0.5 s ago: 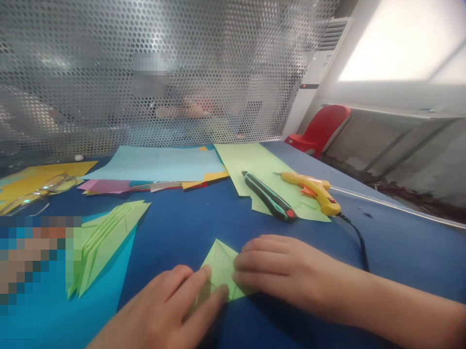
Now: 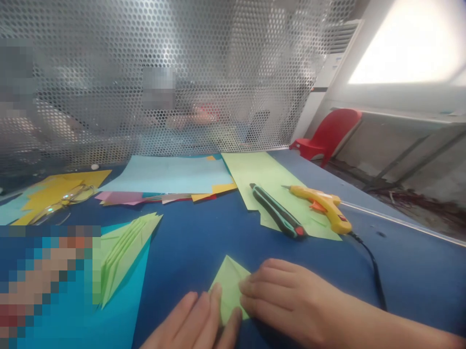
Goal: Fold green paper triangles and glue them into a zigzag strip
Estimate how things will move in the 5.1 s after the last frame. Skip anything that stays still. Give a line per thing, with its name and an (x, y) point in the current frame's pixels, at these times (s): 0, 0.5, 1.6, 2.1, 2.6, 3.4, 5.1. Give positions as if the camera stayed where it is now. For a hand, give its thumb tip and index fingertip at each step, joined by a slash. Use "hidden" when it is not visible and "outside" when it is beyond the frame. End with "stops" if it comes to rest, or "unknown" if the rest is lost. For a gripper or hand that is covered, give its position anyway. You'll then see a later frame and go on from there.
folded green paper triangle: (231, 286) (233, 286) (240, 322) (239, 326) (251, 312) (259, 265) (238, 273)
stack of green paper triangles: (125, 252) (125, 252) hidden hidden (154, 305) (164, 272) (138, 242)
folded green paper triangle: hidden hidden hidden hidden hidden (173, 311) (171, 297)
right hand: (258, 304)/(247, 320) (267, 326)/(239, 327) outside/(222, 314) outside/(215, 307) (261, 344)/(231, 300) (262, 280)/(242, 247) (244, 264)/(261, 288)

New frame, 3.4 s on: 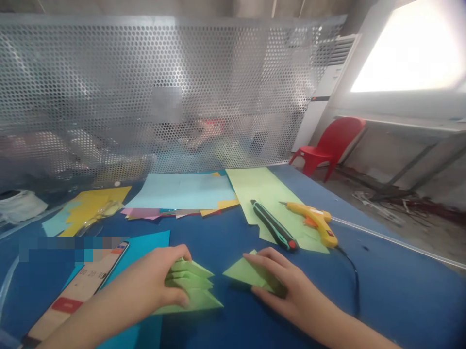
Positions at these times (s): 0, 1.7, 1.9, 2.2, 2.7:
folded green paper triangle: (252, 272) (236, 277) (226, 275) (221, 274) (222, 272)
stack of green paper triangles: (183, 276) (162, 253) stops
folded green paper triangle: (192, 302) (190, 293) (195, 290) (201, 282) (203, 284)
left hand: (177, 293)/(184, 277) (172, 306)/(173, 312) (175, 293)/(174, 301) (192, 278)/(188, 289) (191, 286)/(192, 277)
right hand: (254, 283)/(240, 258) (239, 270)/(252, 288) (226, 271)/(225, 278) (221, 282)/(212, 278) (222, 281)/(209, 276)

